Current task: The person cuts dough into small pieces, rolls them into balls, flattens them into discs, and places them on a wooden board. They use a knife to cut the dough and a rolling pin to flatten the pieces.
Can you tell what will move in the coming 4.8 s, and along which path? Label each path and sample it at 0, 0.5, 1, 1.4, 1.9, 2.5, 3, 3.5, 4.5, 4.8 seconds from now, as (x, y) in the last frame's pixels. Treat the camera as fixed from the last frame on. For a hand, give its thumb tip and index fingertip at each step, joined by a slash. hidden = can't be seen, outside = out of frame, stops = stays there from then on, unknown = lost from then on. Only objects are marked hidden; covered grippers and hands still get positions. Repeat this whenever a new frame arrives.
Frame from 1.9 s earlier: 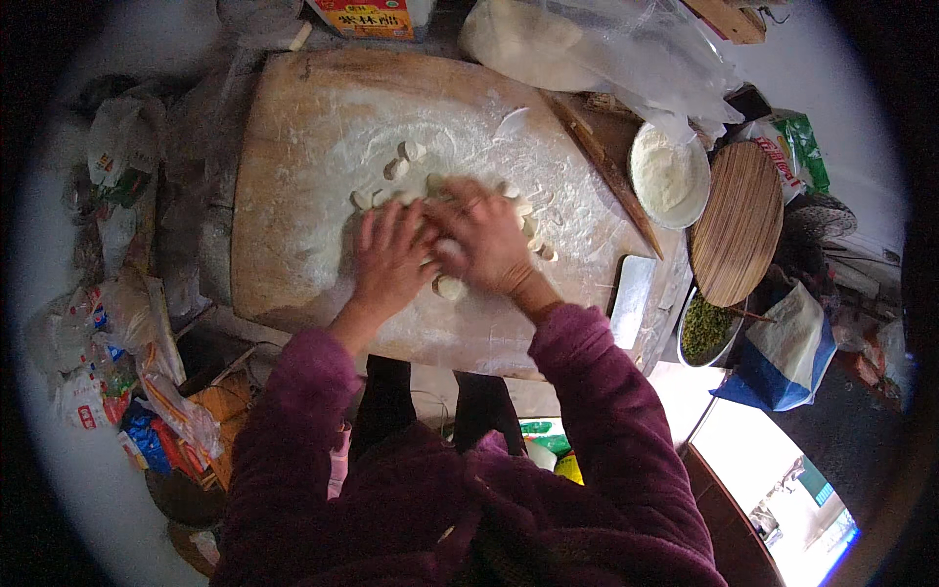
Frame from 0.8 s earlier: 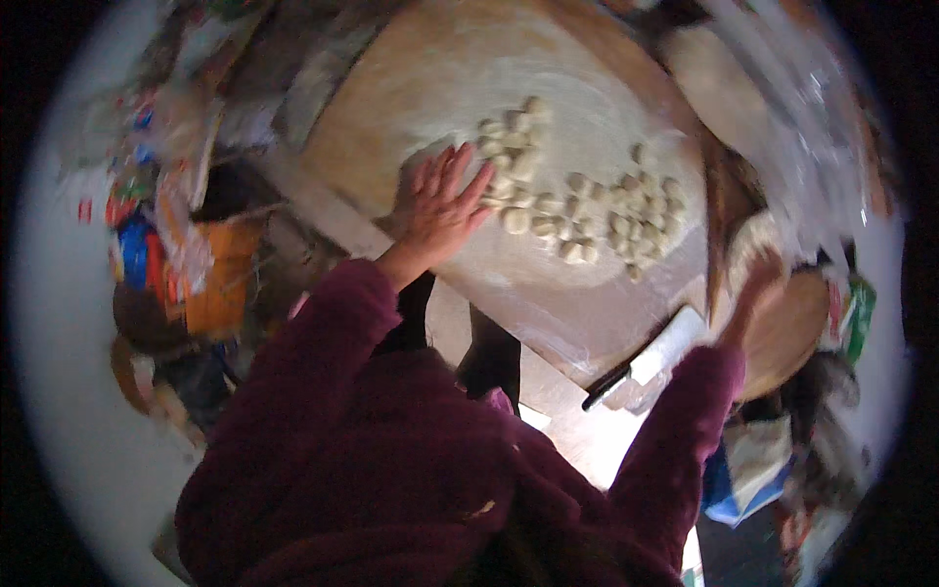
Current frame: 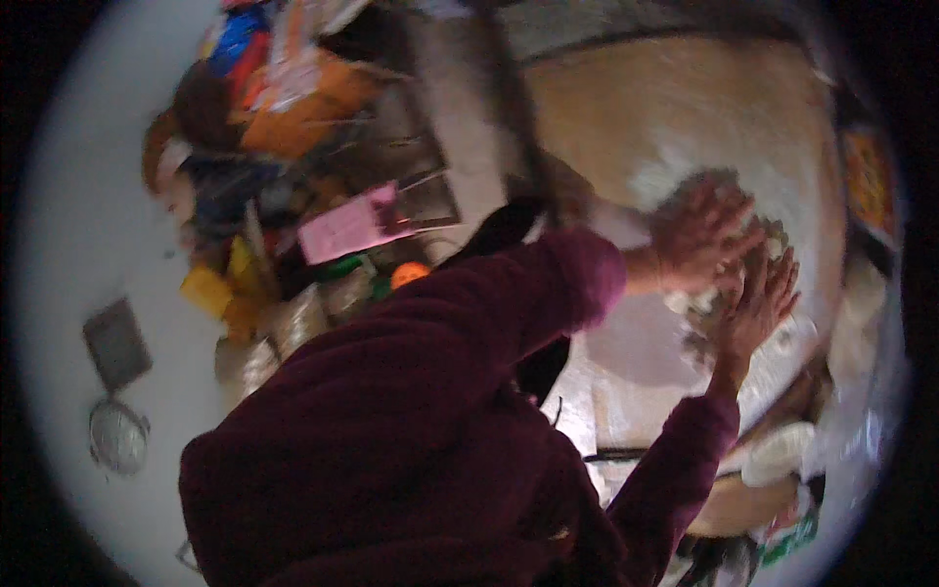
left hand: (730, 288)/(757, 236) (642, 317)/(688, 293) (803, 300)/(829, 282) (678, 276)/(705, 273) (728, 319)/(757, 313) (701, 265)/(760, 261) (635, 266)/(672, 265) (692, 288)/(732, 281) (664, 254)/(702, 249) (674, 262)/(716, 252)
right hand: (729, 269)/(761, 241) (666, 305)/(703, 282) (775, 329)/(806, 333) (672, 297)/(720, 271) (730, 360)/(751, 351) (708, 298)/(749, 286) (665, 277)/(700, 267) (717, 341)/(741, 334) (680, 313)/(711, 296) (648, 429)/(668, 443)

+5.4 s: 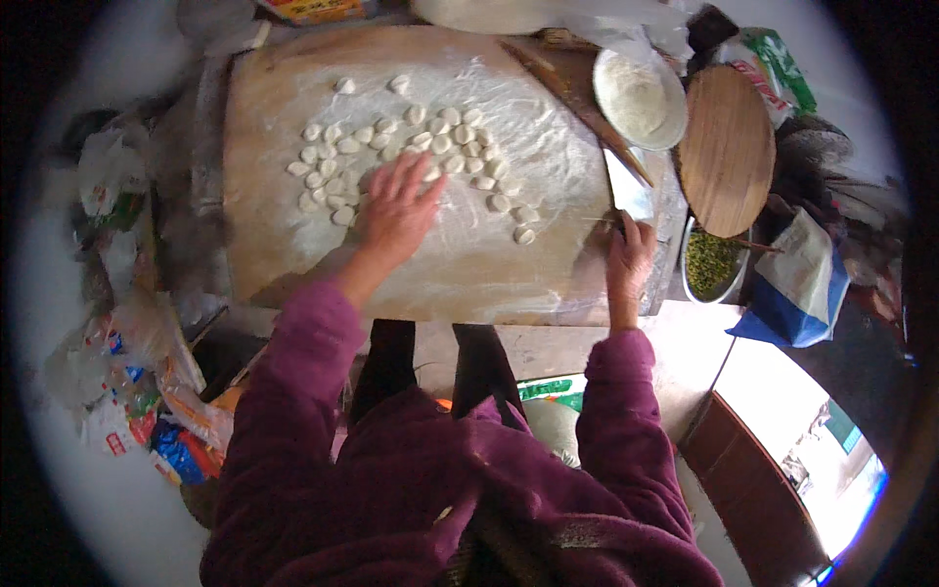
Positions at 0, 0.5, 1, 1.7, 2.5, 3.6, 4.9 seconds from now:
tapered wooden rolling pin: (582, 109) (559, 121) (559, 142) (647, 140) (661, 147) (589, 150) (555, 173)
stool with pink cushion: hidden hidden hidden (358, 424) (365, 430) (410, 378) hidden
left hand: (432, 208)/(443, 177) (383, 278)/(380, 249) (309, 306)/(297, 287) (338, 394)/(334, 388) (344, 417)/(341, 416) (476, 366)/(472, 371) (328, 288)/(326, 277)
right hand: (618, 237)/(622, 216) (574, 138)/(568, 107) (563, 172)/(569, 151) (639, 165)/(651, 143) (639, 154)/(662, 136) (594, 175)/(610, 154) (554, 194)/(569, 167)

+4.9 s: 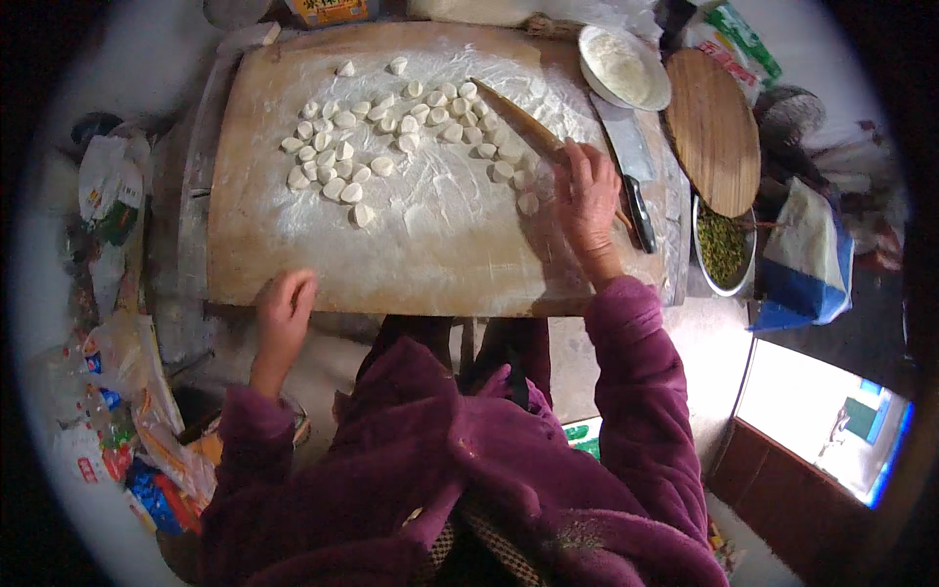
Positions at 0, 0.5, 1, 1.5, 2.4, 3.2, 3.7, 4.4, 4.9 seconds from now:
small dough piece: (528, 204) (516, 207) (504, 210) hidden hidden hidden (567, 232) stops
small dough piece: hidden hidden hidden hidden hidden hidden (506, 210) (527, 225) (542, 236)
small dough piece: (364, 216) (364, 216) (366, 231) (367, 229) (373, 227) (376, 239) (378, 247) (461, 227) (519, 215)
left hand: (312, 290)/(310, 277) (390, 215)/(383, 191) (379, 225)/(371, 200) (377, 220)/(369, 202) (373, 222)/(367, 203) (393, 238)/(396, 216) (385, 247)/(384, 223) (433, 206)/(416, 169) (386, 186)/(387, 160)
right hand: (556, 174)/(567, 141) (501, 218)/(505, 200) (498, 216)/(504, 198) (489, 232)/(491, 224) (446, 206)/(443, 175) (544, 207)/(544, 185) (507, 208)/(507, 196) (440, 207)/(435, 168) (500, 161)/(491, 146)

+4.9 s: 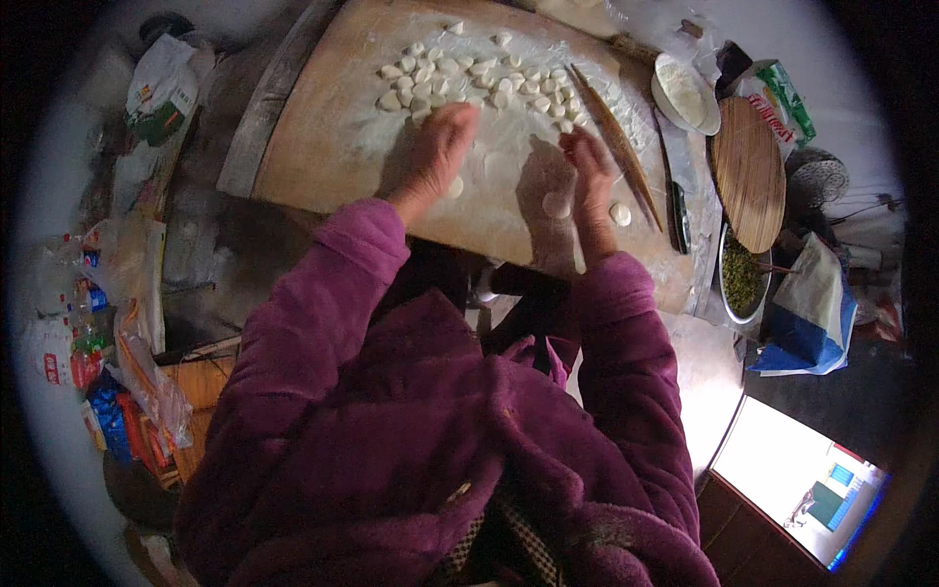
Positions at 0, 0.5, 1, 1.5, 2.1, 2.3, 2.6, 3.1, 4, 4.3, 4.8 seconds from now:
left hand: (472, 131)/(477, 111) (392, 130)/(408, 133) (401, 155)/(400, 152) (404, 156)/(401, 154) (403, 158)/(399, 158) stops
right hand: (576, 139)/(569, 127) (449, 203)/(447, 184) (442, 184)/(449, 145) (566, 193)/(569, 164) (495, 194)/(505, 177) (456, 165)/(467, 130) (451, 159)/(458, 123) (565, 144)/(571, 133) (461, 169)/(466, 134) (457, 163)/(462, 129) (503, 111)/(506, 95)

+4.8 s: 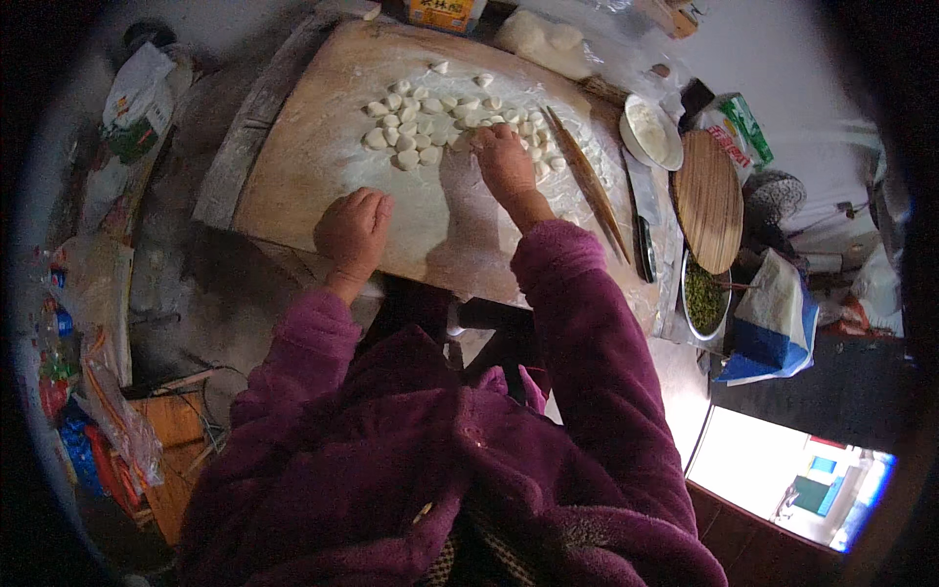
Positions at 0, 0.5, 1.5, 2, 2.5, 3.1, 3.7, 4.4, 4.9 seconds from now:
right hand: (480, 151)/(483, 135) (475, 214)/(480, 200) (481, 148)/(475, 139) (457, 204)/(457, 176) (443, 195)/(449, 159) (428, 245)/(427, 220) (386, 186)/(405, 143) (449, 159)/(452, 136) (452, 207)/(458, 179)

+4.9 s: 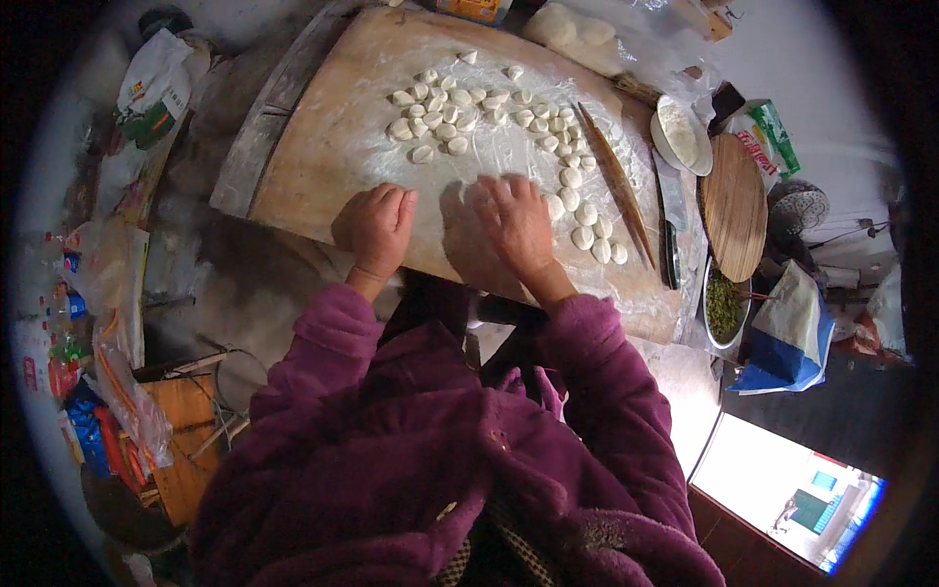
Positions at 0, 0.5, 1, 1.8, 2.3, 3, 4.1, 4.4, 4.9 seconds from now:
small dough piece: (423, 154) (423, 154) (423, 154) (423, 154) (398, 139) (378, 205) (410, 204) (403, 203) (412, 199)
left hand: (412, 194)/(408, 197) (412, 196)/(407, 200) (414, 193)/(409, 196) (408, 187)/(408, 185) (392, 149)/(398, 126) (388, 215)/(376, 196) (400, 203)/(398, 186) (391, 203)/(393, 182) (324, 195)/(326, 180)
right hand: (478, 202)/(485, 174) (450, 162)/(465, 123) (450, 161)/(462, 153) (449, 149)/(453, 115) (417, 172)/(414, 156) (450, 211)/(446, 194) (407, 206)/(403, 198) (408, 212)/(411, 184) (351, 219)/(348, 177)

